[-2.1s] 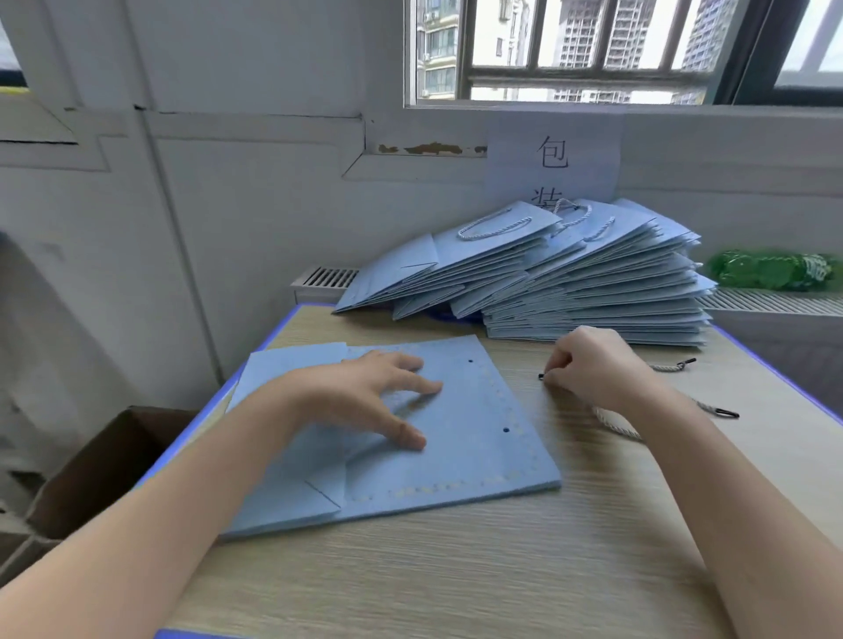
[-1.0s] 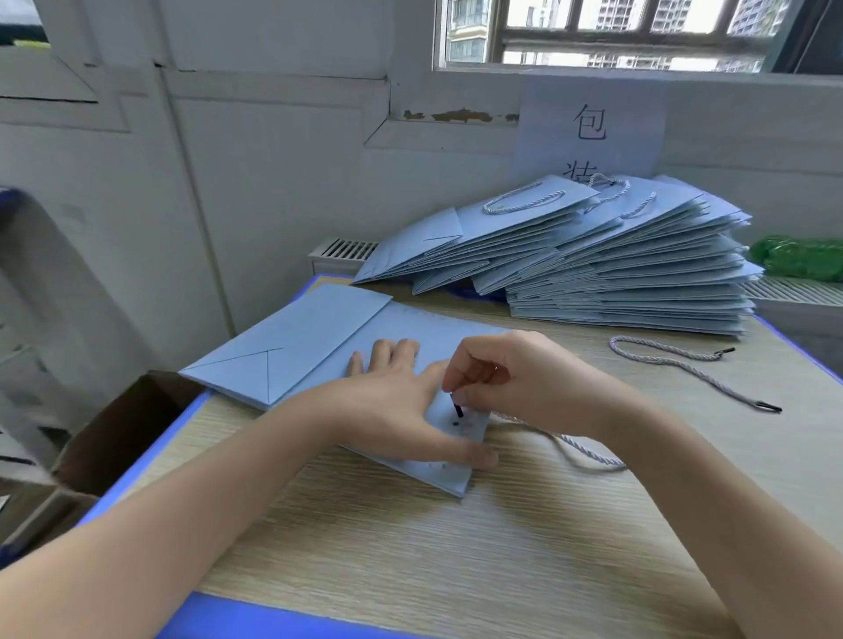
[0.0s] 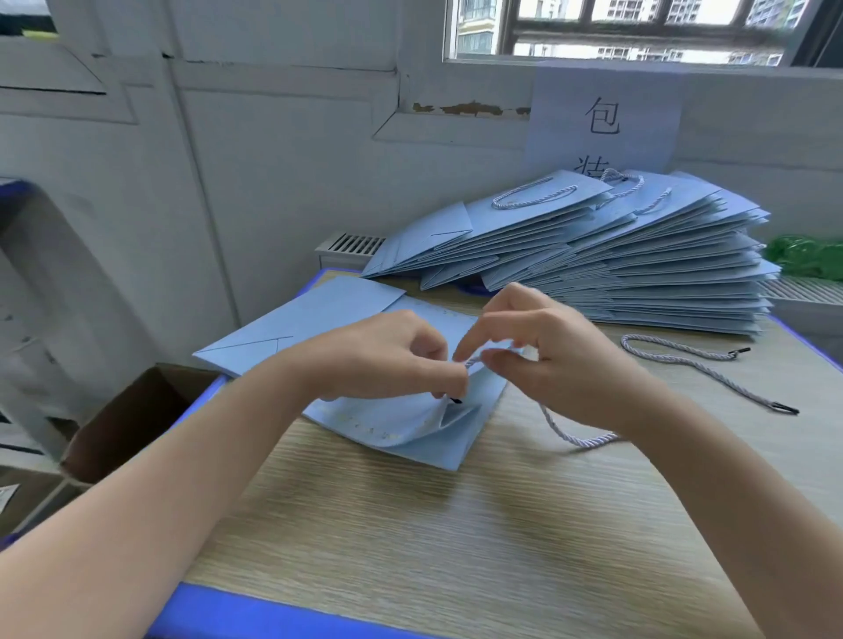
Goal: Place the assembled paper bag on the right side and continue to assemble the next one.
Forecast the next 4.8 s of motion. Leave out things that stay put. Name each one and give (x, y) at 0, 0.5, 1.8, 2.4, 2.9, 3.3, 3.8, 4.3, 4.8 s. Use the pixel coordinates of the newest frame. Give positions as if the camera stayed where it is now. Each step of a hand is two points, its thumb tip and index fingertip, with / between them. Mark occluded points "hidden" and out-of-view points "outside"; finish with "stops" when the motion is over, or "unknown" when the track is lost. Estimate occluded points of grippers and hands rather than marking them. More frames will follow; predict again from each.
light blue paper bag: (362, 362) (360, 362) (360, 384) (357, 379) (351, 371) (366, 367) (372, 346) (453, 300) (357, 381)
white rope handle with black tips: (566, 435) (555, 427) (496, 420) (468, 441) (450, 416) (465, 378) (504, 359) (503, 397) (502, 437)
white rope handle with black tips: (685, 361) (685, 361) (685, 361) (685, 361) (685, 361) (685, 361) (685, 361) (685, 361) (732, 384)
left hand: (478, 396)/(442, 396) (466, 397)/(433, 380) (506, 431)/(478, 362) (485, 375)/(449, 385) (466, 346)/(446, 359) (497, 359)/(457, 350) (476, 401)/(458, 365) (473, 299)/(470, 275) (492, 393)/(488, 358)
right hand: (476, 350)/(450, 364) (464, 401)/(483, 414) (484, 366)/(496, 362) (507, 343)/(483, 366) (487, 345)/(491, 349) (568, 306)/(577, 331) (539, 389)/(477, 366) (589, 242)/(584, 252) (612, 336)/(614, 333)

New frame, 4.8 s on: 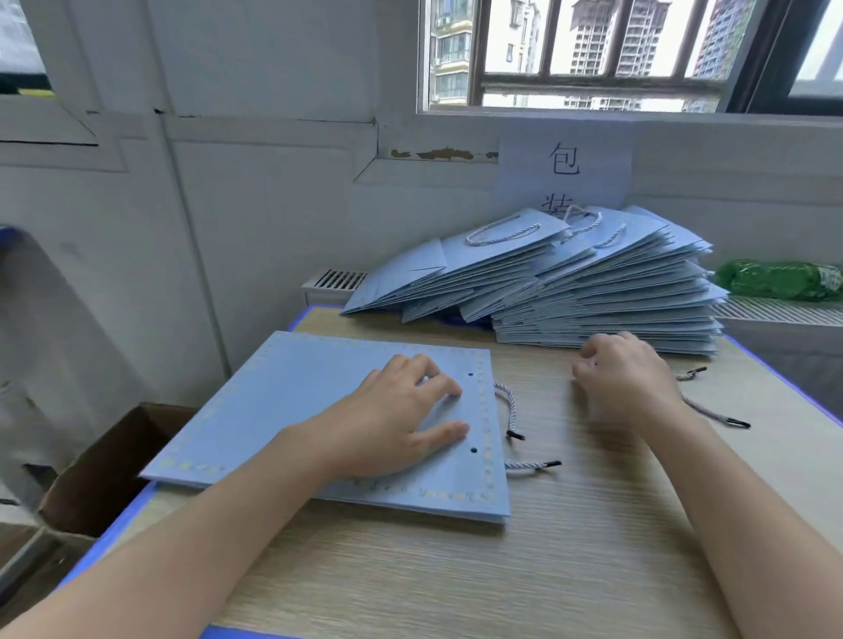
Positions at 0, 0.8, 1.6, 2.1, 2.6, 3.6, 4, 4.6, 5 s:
light blue paper bag: (342, 415) (340, 413) (339, 390) (342, 391) (341, 388) (333, 380) (338, 382) (344, 384) (336, 380)
white rope handle with black tips: (692, 402) (641, 396) (620, 397) (583, 403) (578, 402) (572, 401) (569, 403) (575, 402) (510, 425)
left hand: (469, 421)/(466, 387) (511, 467)/(461, 407) (467, 472)/(448, 383) (465, 472)/(439, 412) (457, 467)/(450, 406) (454, 442)/(428, 403) (461, 446)/(430, 399) (455, 432)/(436, 408) (434, 397)/(401, 416)
right hand: (581, 361)/(583, 358) (554, 379)/(544, 384) (452, 404)/(446, 406) (430, 429)/(424, 425) (417, 430)/(401, 442) (420, 405)/(410, 403) (422, 415)/(413, 418) (435, 412)/(413, 415) (445, 383)/(448, 406)

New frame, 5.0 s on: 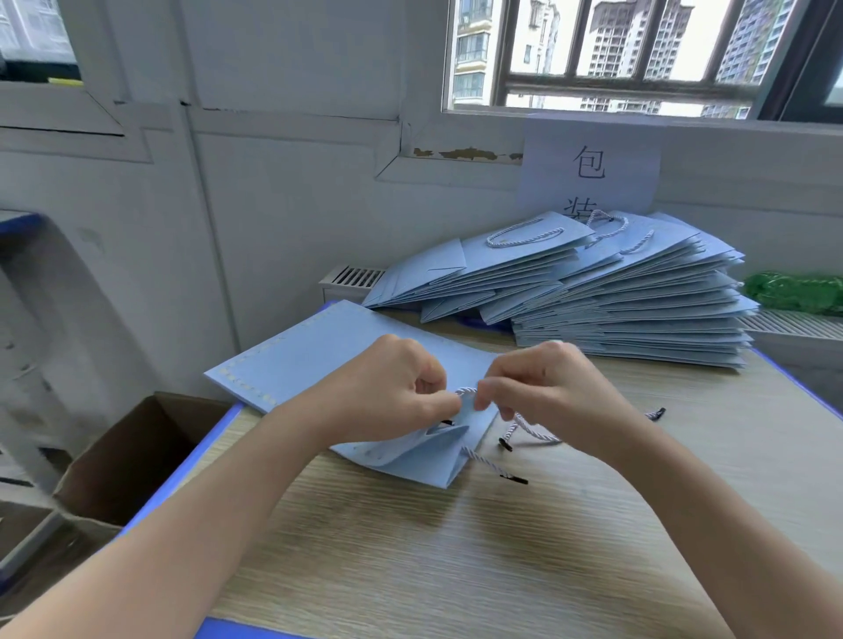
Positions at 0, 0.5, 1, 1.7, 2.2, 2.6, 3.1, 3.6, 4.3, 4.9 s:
light blue paper bag: (362, 379) (358, 379) (358, 381) (378, 415) (374, 406) (373, 397) (381, 390) (388, 389) (407, 415) (551, 375)
white rope handle with black tips: (487, 464) (487, 464) (487, 464) (487, 464) (487, 464) (487, 464) (487, 464) (487, 464) (593, 564) (637, 408)
white rope handle with black tips: (537, 432) (503, 407) (464, 391) (485, 397) (475, 485) (465, 445) (467, 377) (476, 410) (554, 379) (440, 81)
left hand: (463, 401)/(425, 418) (464, 425)/(452, 402) (445, 386)/(450, 360) (514, 457)/(479, 401) (491, 409)/(459, 408) (465, 365)/(435, 391) (479, 385)/(454, 369) (497, 425)/(465, 407) (550, 364)/(531, 387) (376, 50)/(367, 49)
right hand: (471, 387)/(474, 410) (520, 378)/(531, 388) (534, 402)/(521, 395) (496, 396)/(500, 401) (508, 387)/(488, 403) (506, 361)/(510, 364) (559, 338)/(577, 362) (503, 396)/(524, 422) (557, 404)/(573, 422) (687, 49)/(744, 73)

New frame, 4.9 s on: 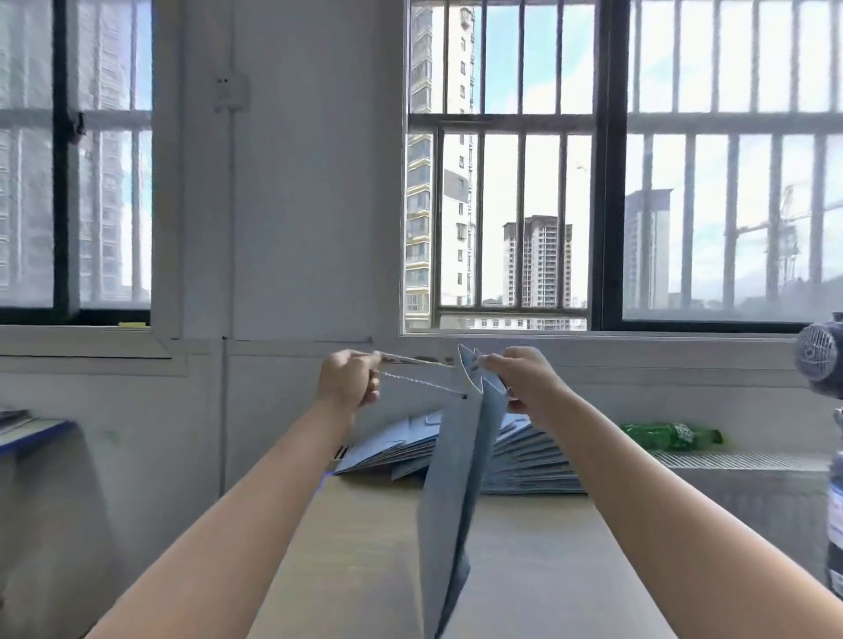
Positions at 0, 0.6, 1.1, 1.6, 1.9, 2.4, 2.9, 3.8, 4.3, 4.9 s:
light blue paper bag: (458, 487) (458, 477) (451, 480) (443, 477) (454, 480) (454, 488) (452, 484) (437, 489) (436, 493) (444, 493)
white rope handle with black tips: (501, 502) (507, 434) (499, 451) (493, 446) (499, 442) (479, 456) hidden hidden hidden hidden
white rope handle with black tips: (402, 369) (386, 414) (357, 471) (335, 465) (371, 444) (436, 429) (387, 484) (433, 386) (431, 371) (404, 367)
left hand: (376, 357)/(375, 363) (355, 435)/(352, 438) (355, 470)/(354, 463) (325, 475)/(327, 468) (373, 423)/(374, 430) (447, 448)/(447, 444) (361, 563)/(360, 562) (448, 397)/(441, 390) (451, 388)/(451, 366) (450, 403)/(429, 395)
right hand: (481, 364)/(493, 376) (526, 458)/(530, 481) (501, 453)/(516, 485) (492, 438)/(507, 471) (492, 404)/(490, 416) (451, 403)/(457, 373) (463, 397)/(461, 381) (471, 413)/(448, 387) (454, 396)/(438, 386) (455, 387)/(463, 404)

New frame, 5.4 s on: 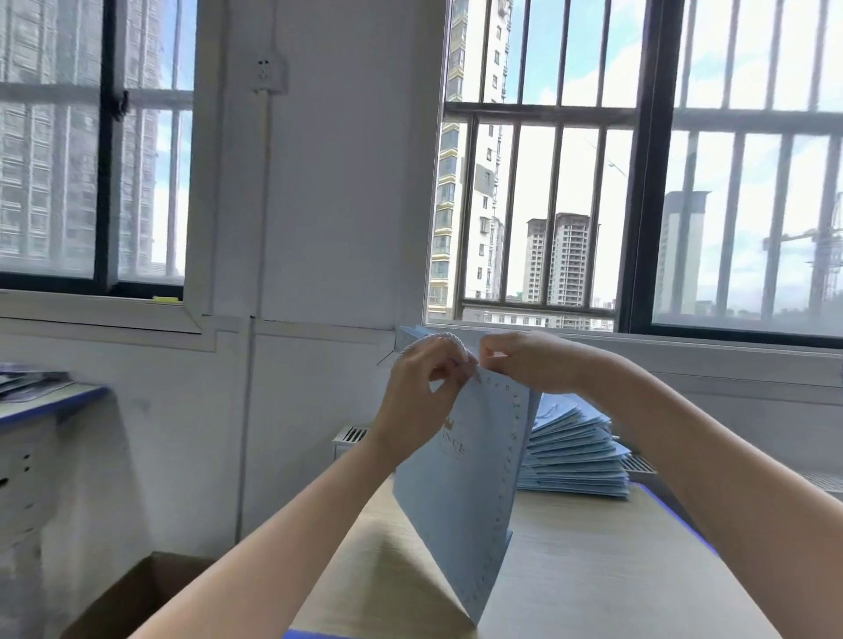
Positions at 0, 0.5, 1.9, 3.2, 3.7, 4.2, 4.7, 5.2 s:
light blue paper bag: (464, 474) (463, 475) (471, 469) (454, 592) (443, 603) (448, 592) (448, 602) (416, 425)
white rope handle with black tips: (435, 339) (425, 325) (382, 397) (469, 527) stops
left hand: (468, 364)/(468, 372) (452, 345)/(452, 357) (366, 395)/(370, 403) (403, 505)/(394, 491) (450, 496)/(445, 475) (439, 485)/(426, 462) (460, 511)/(450, 490) (434, 389)/(425, 365)
right hand: (487, 358)/(488, 372) (476, 366)/(475, 390) (550, 416)/(541, 427) (516, 504)/(517, 502) (453, 495)/(447, 477) (476, 490)/(472, 470) (468, 505)/(470, 496) (477, 390)/(485, 384)

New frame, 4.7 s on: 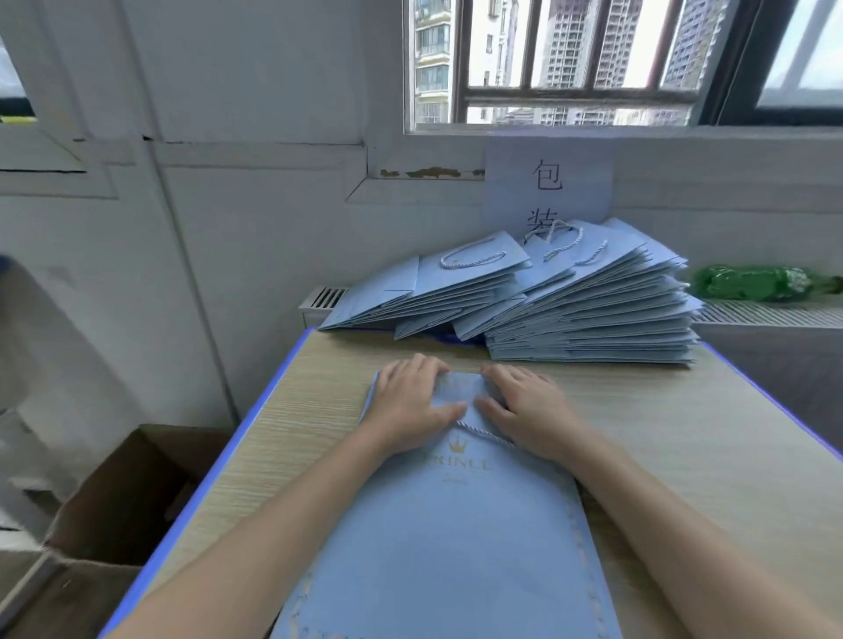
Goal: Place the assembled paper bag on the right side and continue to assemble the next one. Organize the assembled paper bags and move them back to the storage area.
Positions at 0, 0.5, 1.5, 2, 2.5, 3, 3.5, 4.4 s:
light blue paper bag: (450, 507) (396, 290) (458, 262) (433, 253) (445, 250) (462, 185) (454, 255) (450, 307)
bunch of light blue paper bags: (464, 283) (464, 283) (485, 277) (485, 246) (484, 251) (502, 168) (455, 267) (464, 270)
left hand: (465, 400)/(451, 370) (421, 232)/(405, 193) (515, 327)/(467, 270) (491, 260)/(464, 231) (486, 284)/(461, 249) (444, 240)/(377, 213) (391, 262)/(372, 261) (378, 228)/(371, 225)
right hand: (476, 392)/(478, 376) (491, 229)/(504, 218) (580, 301)/(571, 293) (558, 286)/(563, 286) (487, 240)/(526, 256) (516, 164)/(554, 133) (525, 202)/(539, 155) (520, 286)/(506, 226)

